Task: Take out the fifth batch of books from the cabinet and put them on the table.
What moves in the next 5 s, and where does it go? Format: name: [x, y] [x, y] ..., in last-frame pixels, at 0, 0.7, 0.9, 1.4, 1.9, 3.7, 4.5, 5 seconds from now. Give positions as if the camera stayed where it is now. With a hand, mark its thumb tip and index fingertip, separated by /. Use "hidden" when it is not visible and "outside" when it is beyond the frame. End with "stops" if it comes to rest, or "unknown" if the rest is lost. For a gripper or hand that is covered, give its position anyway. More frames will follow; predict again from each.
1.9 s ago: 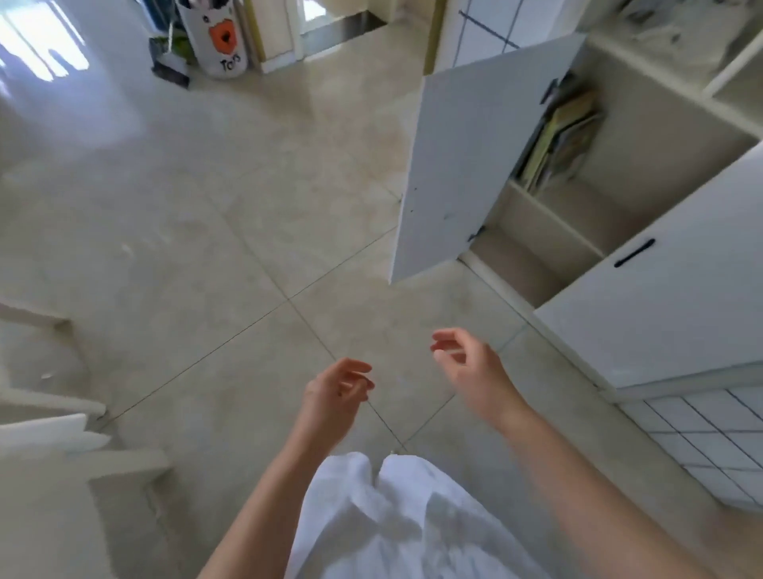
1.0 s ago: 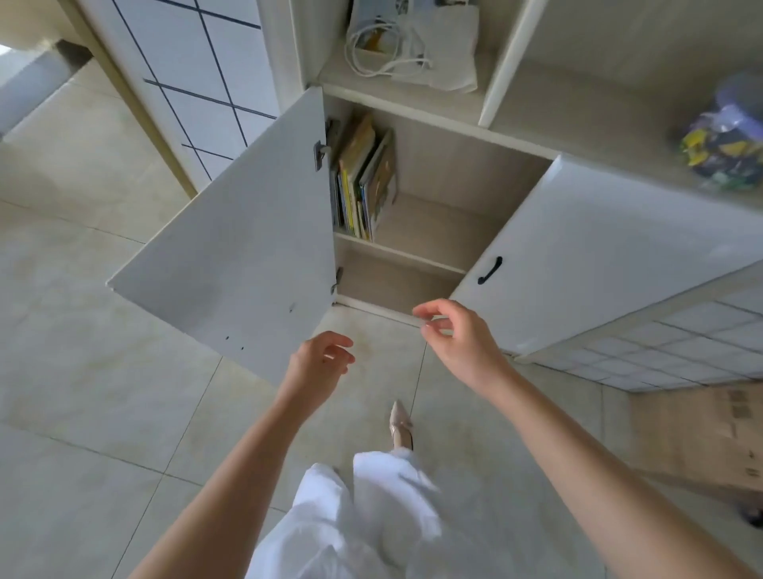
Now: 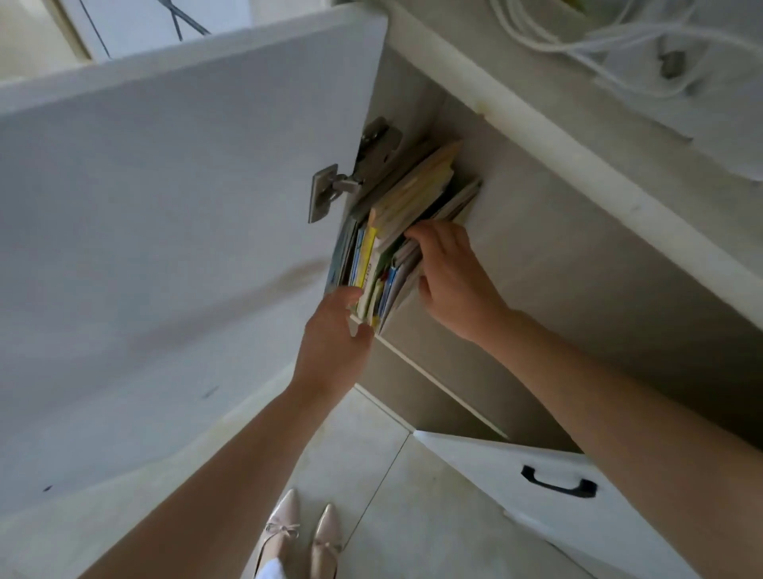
stack of books with fox cover: [411, 253] [418, 258] [423, 266] [417, 255] [421, 261] [384, 342] outside hidden
left hand: [361, 321]/[362, 287] [387, 325]/[376, 275] [395, 334]/[385, 285] [393, 331]/[371, 278] [406, 313]/[375, 284] [354, 386]/[327, 357] outside unknown
right hand: [424, 284]/[411, 234] [426, 287]/[415, 239] [430, 292]/[422, 240] [425, 286]/[412, 224] [430, 280]/[414, 245] [429, 345]/[413, 312] outside/[492, 542] unknown

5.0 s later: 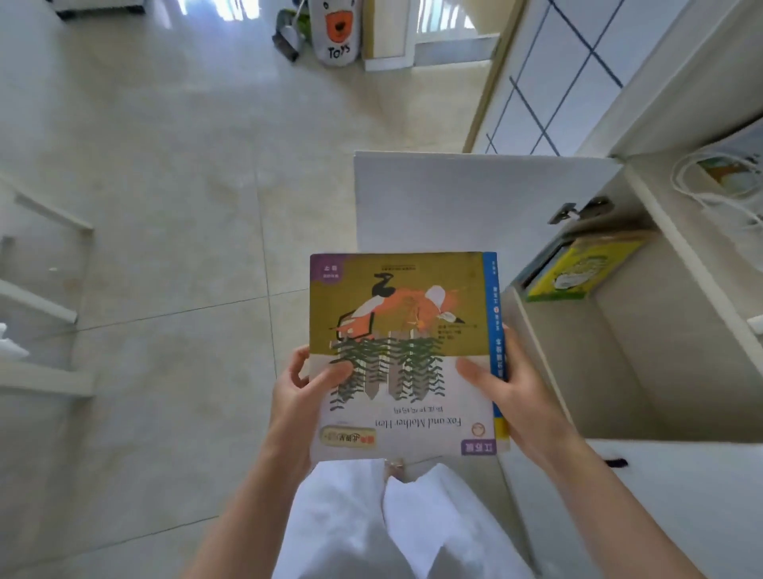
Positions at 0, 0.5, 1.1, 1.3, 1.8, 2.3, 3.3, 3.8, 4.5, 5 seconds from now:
stack of books with fox cover: [403, 355] [73, 469] outside outside outside outside outside outside outside outside
left hand: [351, 375]/[340, 352] outside outside outside outside outside outside outside outside outside
right hand: [459, 360]/[467, 329] [96, 450]/[113, 412] outside outside outside outside outside outside outside outside

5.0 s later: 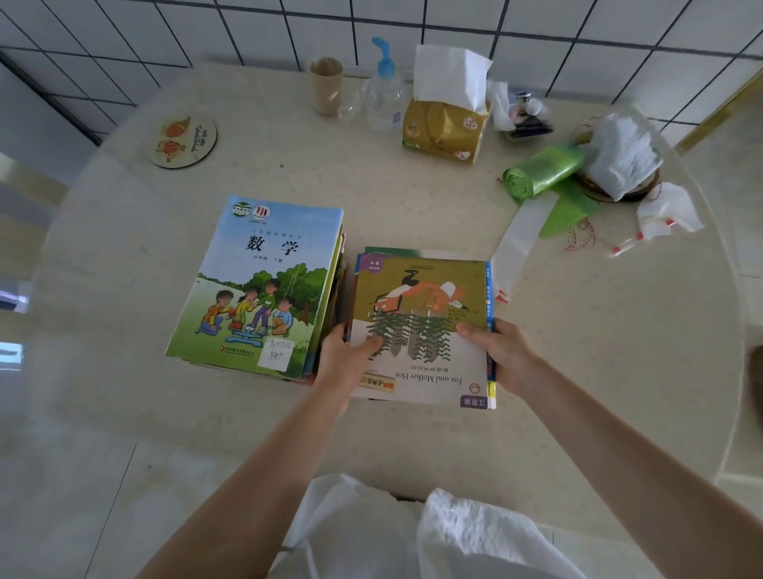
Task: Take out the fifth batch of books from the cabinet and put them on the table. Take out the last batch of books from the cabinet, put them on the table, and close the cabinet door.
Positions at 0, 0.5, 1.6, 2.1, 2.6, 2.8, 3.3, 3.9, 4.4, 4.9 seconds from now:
left hand: [379, 339]/[370, 329] [376, 348]/[365, 331] [368, 378]/[350, 369] [345, 468]/[347, 457] outside outside outside unknown
right hand: [453, 330]/[458, 327] [450, 328]/[460, 322] [471, 364]/[496, 350] [422, 521]/[449, 503] outside outside outside unknown

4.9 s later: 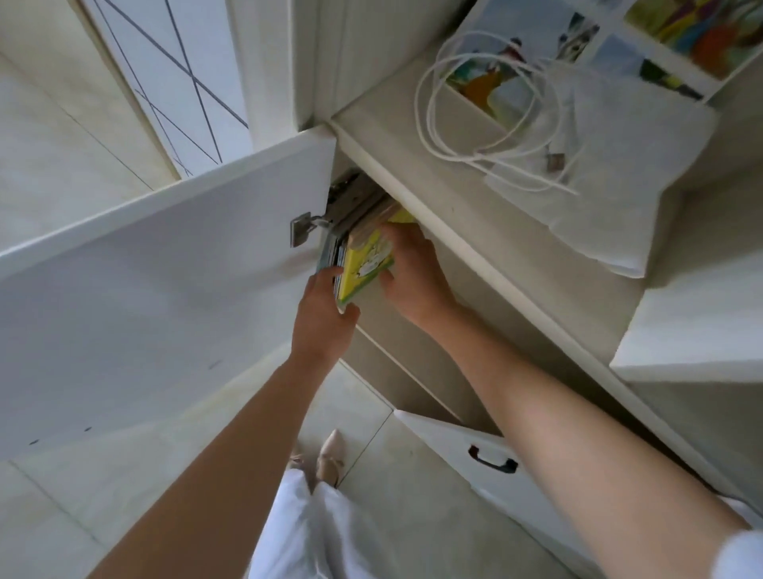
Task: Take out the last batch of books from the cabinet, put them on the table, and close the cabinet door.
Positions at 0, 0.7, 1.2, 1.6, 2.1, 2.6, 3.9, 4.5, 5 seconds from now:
stack of books with yellow cover: [364, 248] [371, 240] [370, 243] [374, 245] [382, 253] [396, 251] [372, 325] [357, 291] [357, 374]
left hand: [350, 303]/[340, 267] [366, 302]/[338, 252] [366, 299]/[332, 249] [367, 302]/[326, 251] [348, 302]/[327, 275] [382, 280]/[353, 252] [326, 343]/[314, 318] [321, 335]/[302, 307] [320, 416]/[300, 378]
right hand: [387, 271]/[383, 228] [377, 247]/[366, 209] [379, 242]/[359, 218] [388, 245]/[363, 231] [397, 261]/[365, 240] [400, 263]/[372, 234] [402, 311]/[397, 270] [373, 309]/[384, 260] [382, 379]/[378, 347]

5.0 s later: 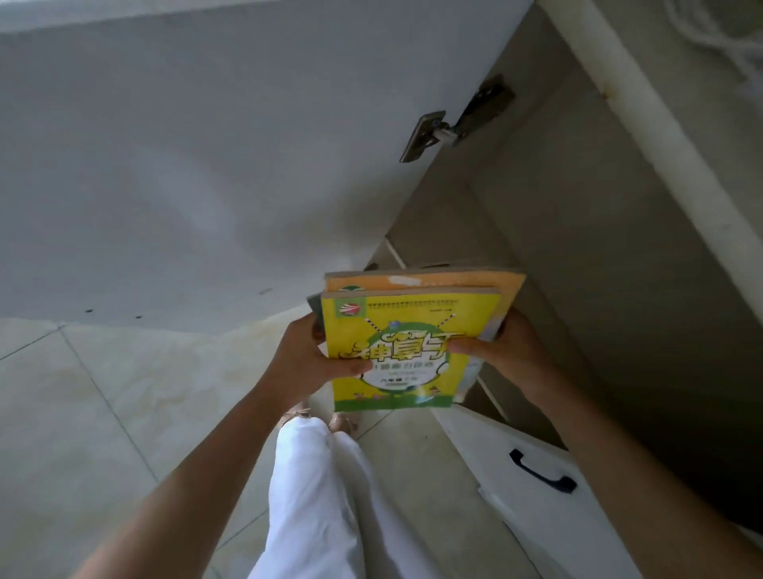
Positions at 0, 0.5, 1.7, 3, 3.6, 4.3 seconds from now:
stack of books with yellow cover: [411, 340] outside hidden hidden hidden hidden
left hand: [372, 372]/[357, 325] outside/[67, 560] unknown
right hand: [449, 350]/[453, 314] [223, 508]/[242, 442] unknown

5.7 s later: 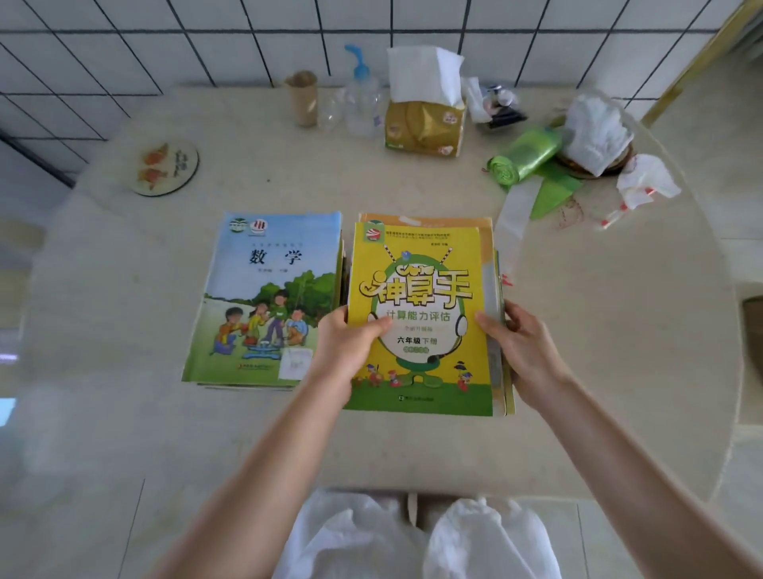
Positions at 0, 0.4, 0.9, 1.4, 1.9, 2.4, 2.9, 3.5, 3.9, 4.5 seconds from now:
left hand: [391, 316]/[383, 313] [381, 323]/[360, 299] [382, 320]/[356, 292] [382, 318]/[346, 274] [391, 340]/[350, 292] [404, 401]/[407, 354] outside outside outside unknown
right hand: [476, 316]/[475, 303] [465, 308]/[464, 297] [461, 309]/[462, 296] [456, 311]/[466, 292] [479, 322]/[486, 289] [481, 428]/[495, 396] outside outside unknown

